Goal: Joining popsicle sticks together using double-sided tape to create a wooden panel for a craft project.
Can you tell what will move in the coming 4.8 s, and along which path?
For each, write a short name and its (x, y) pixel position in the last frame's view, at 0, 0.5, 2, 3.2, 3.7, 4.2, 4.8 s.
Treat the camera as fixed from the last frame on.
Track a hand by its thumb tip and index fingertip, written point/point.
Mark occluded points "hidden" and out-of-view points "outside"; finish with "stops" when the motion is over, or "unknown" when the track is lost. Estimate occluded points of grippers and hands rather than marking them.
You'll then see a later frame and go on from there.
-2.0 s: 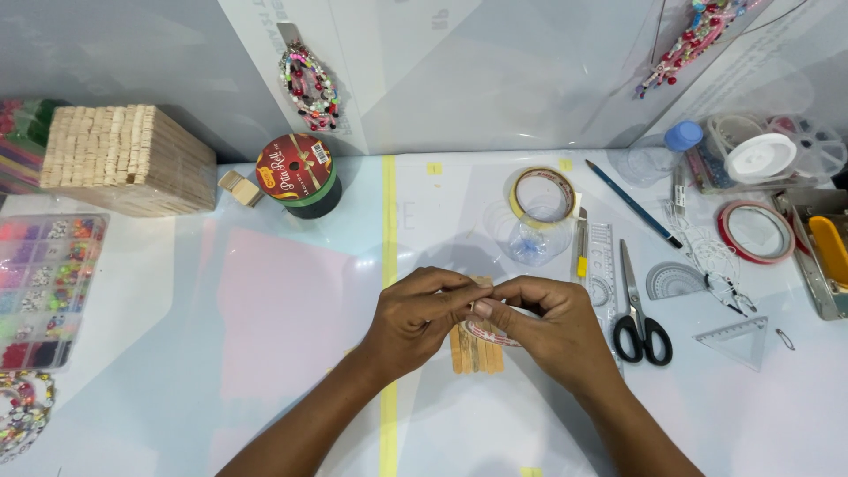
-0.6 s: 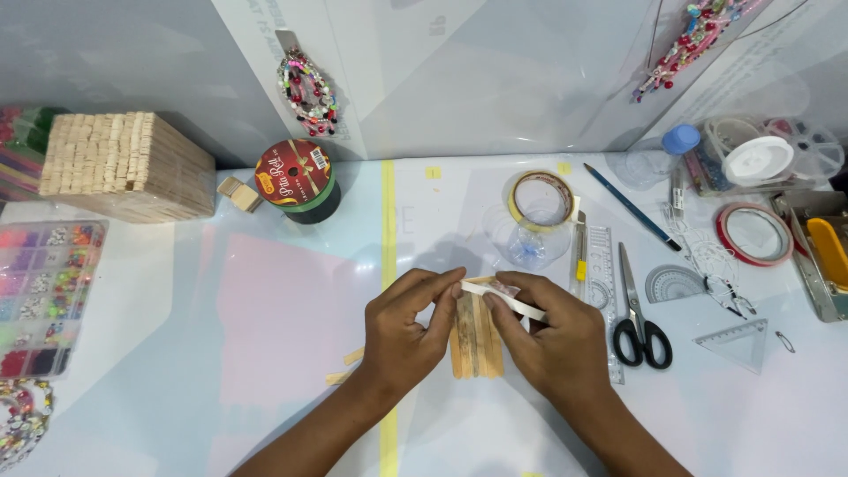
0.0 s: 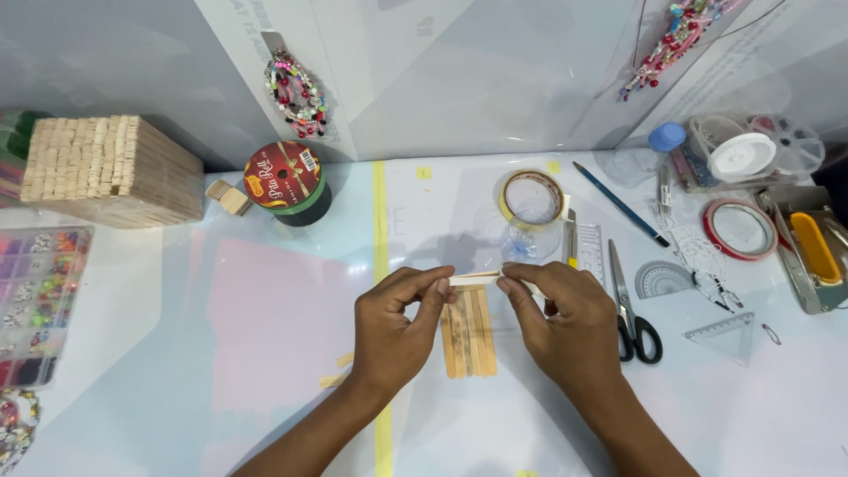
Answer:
white double-sided tape roll: (541, 294) (541, 295) (543, 290) (520, 277) (498, 285) (513, 272) (497, 267)
short popsicle stick piece: (474, 276) (474, 283) (480, 281) (471, 290) (467, 300) (467, 291) (443, 318)
left hand: (439, 282)/(451, 267) (440, 285)/(453, 270) (448, 296)/(457, 278) (435, 307)/(451, 287) (460, 303)/(460, 292) (450, 300)/(459, 271) (457, 300)/(465, 324)
right hand: (504, 279)/(501, 271) (506, 276)/(503, 270) (509, 277)/(507, 268) (504, 285)/(500, 282) (480, 303)/(479, 299) (490, 291)/(487, 283) (483, 300)/(464, 299)

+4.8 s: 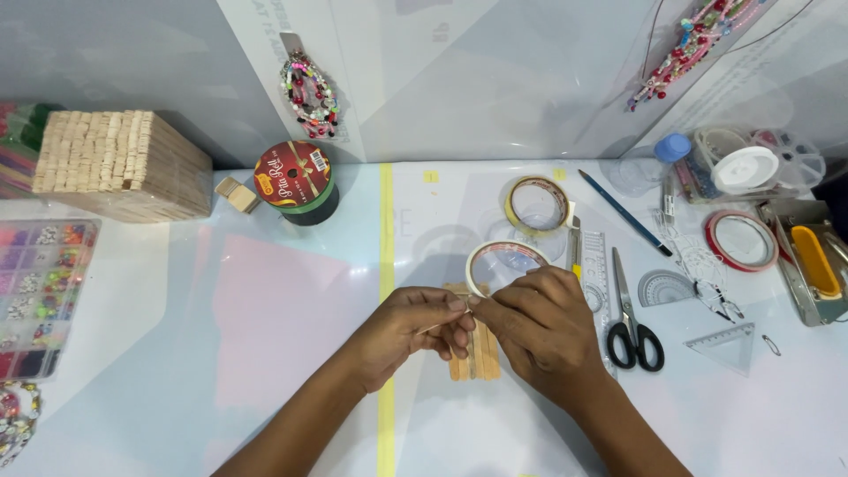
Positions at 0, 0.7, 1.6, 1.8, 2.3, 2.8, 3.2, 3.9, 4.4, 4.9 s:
white double-sided tape roll: (506, 270) (482, 274) (496, 273) (494, 273) (489, 265) (482, 264) (485, 262) (492, 270) stops
black-handled scissors: (629, 322) (629, 322) (629, 322) (629, 322) (629, 322) (622, 318) (655, 315) (541, 389) (516, 363) (510, 355)
left hand: (464, 302)/(471, 326) (458, 295)/(473, 308) (468, 306)/(483, 317) (472, 311)/(483, 327) (465, 301)/(475, 321) (461, 299)/(479, 309) (462, 301)/(480, 311) (472, 308)/(488, 319) (476, 317)/(489, 328) (474, 315)/(487, 326)
right hand: (491, 302)/(473, 301) (485, 304)/(483, 281) (472, 314)/(487, 310) (476, 313)/(486, 313) (560, 314)/(564, 292) (618, 350)/(632, 328) (661, 351)/(654, 324) (560, 430)/(534, 398) (528, 397)/(506, 361) (522, 392)/(503, 354)

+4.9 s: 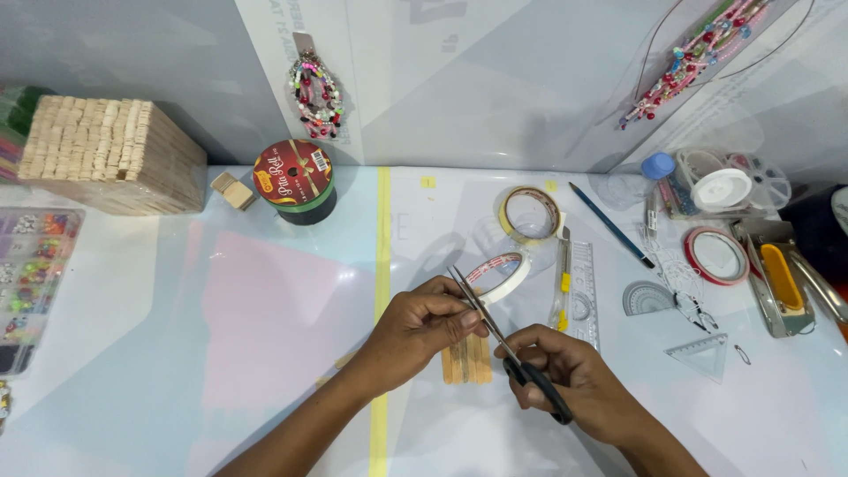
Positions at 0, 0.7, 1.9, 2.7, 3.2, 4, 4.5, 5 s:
white double-sided tape roll: (496, 277) (494, 276) (481, 257) (475, 267) (475, 291) (343, 307) (328, 312) (328, 312)
short popsicle stick piece: hidden hidden (459, 297) (414, 294) (413, 301) (348, 226) (436, 283) (464, 297)
black-handled scissors: (511, 355) (509, 353) (601, 310) (642, 333) stops
left hand: (476, 317)/(488, 327) (476, 316)/(487, 327) (454, 293)/(468, 311) (425, 270)/(428, 302) (430, 278)/(431, 310) (346, 215)/(360, 200) (444, 286)/(440, 279) (453, 291)/(440, 306)
right hand: (521, 392)/(500, 356) (519, 392)/(501, 355) (595, 350)/(581, 306) (603, 320)/(604, 304) (519, 283)/(504, 249) (369, 273)/(361, 265) (439, 294)/(437, 299) (478, 298)/(476, 310)

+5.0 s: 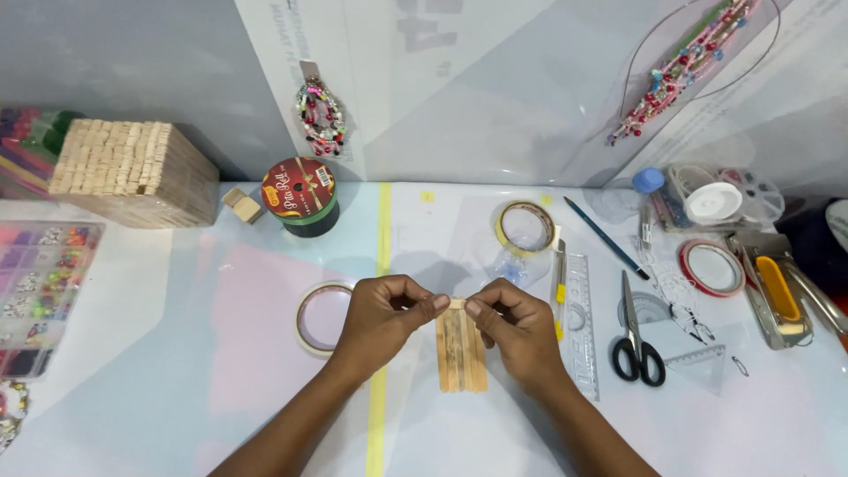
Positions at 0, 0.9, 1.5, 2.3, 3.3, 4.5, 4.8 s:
short popsicle stick piece: (457, 303) (466, 305) (554, 252) (461, 318) (436, 279) (440, 281) (447, 306)
popsicle stick panel: (461, 346) (461, 346) (461, 346) (461, 346) (461, 346) (449, 361) (449, 363)
left hand: (446, 298)/(434, 312) (453, 301)/(448, 308) (415, 270)/(411, 266) (456, 318)/(457, 317) (428, 286)/(427, 294) (431, 288)/(433, 289) (447, 307)/(447, 305)
right hand: (470, 304)/(469, 316) (474, 303)/(484, 318) (568, 256)/(568, 279) (466, 322)/(472, 326) (468, 313)/(465, 308) (465, 317)/(462, 307) (464, 305)/(457, 295)

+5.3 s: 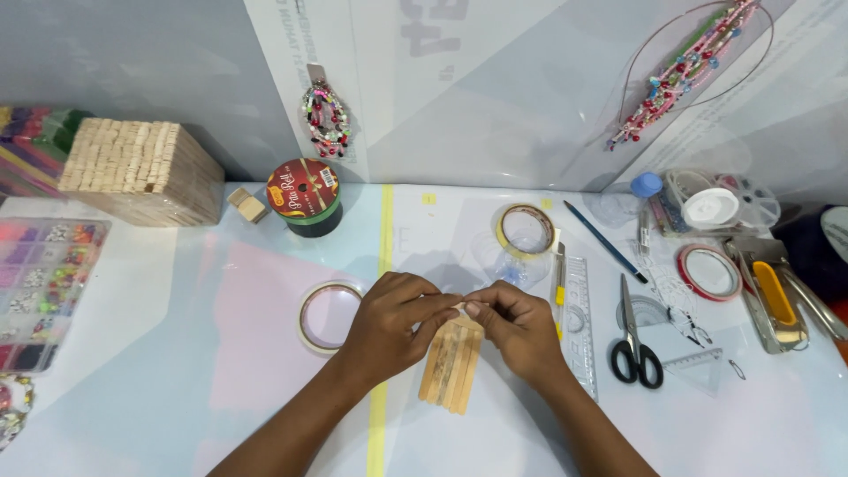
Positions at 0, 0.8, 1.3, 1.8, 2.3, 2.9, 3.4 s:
left hand: (452, 308)/(460, 299) (449, 302)/(445, 273) (444, 292)/(434, 268) (450, 297)/(448, 305) (435, 278)/(443, 286) (441, 281)/(436, 295) (443, 287)/(440, 297)
right hand: (468, 305)/(463, 305) (454, 319)/(445, 296) (460, 312)/(461, 308) (458, 313)/(459, 323) (465, 306)/(477, 335) (462, 312)/(464, 336) (457, 317)/(456, 329)

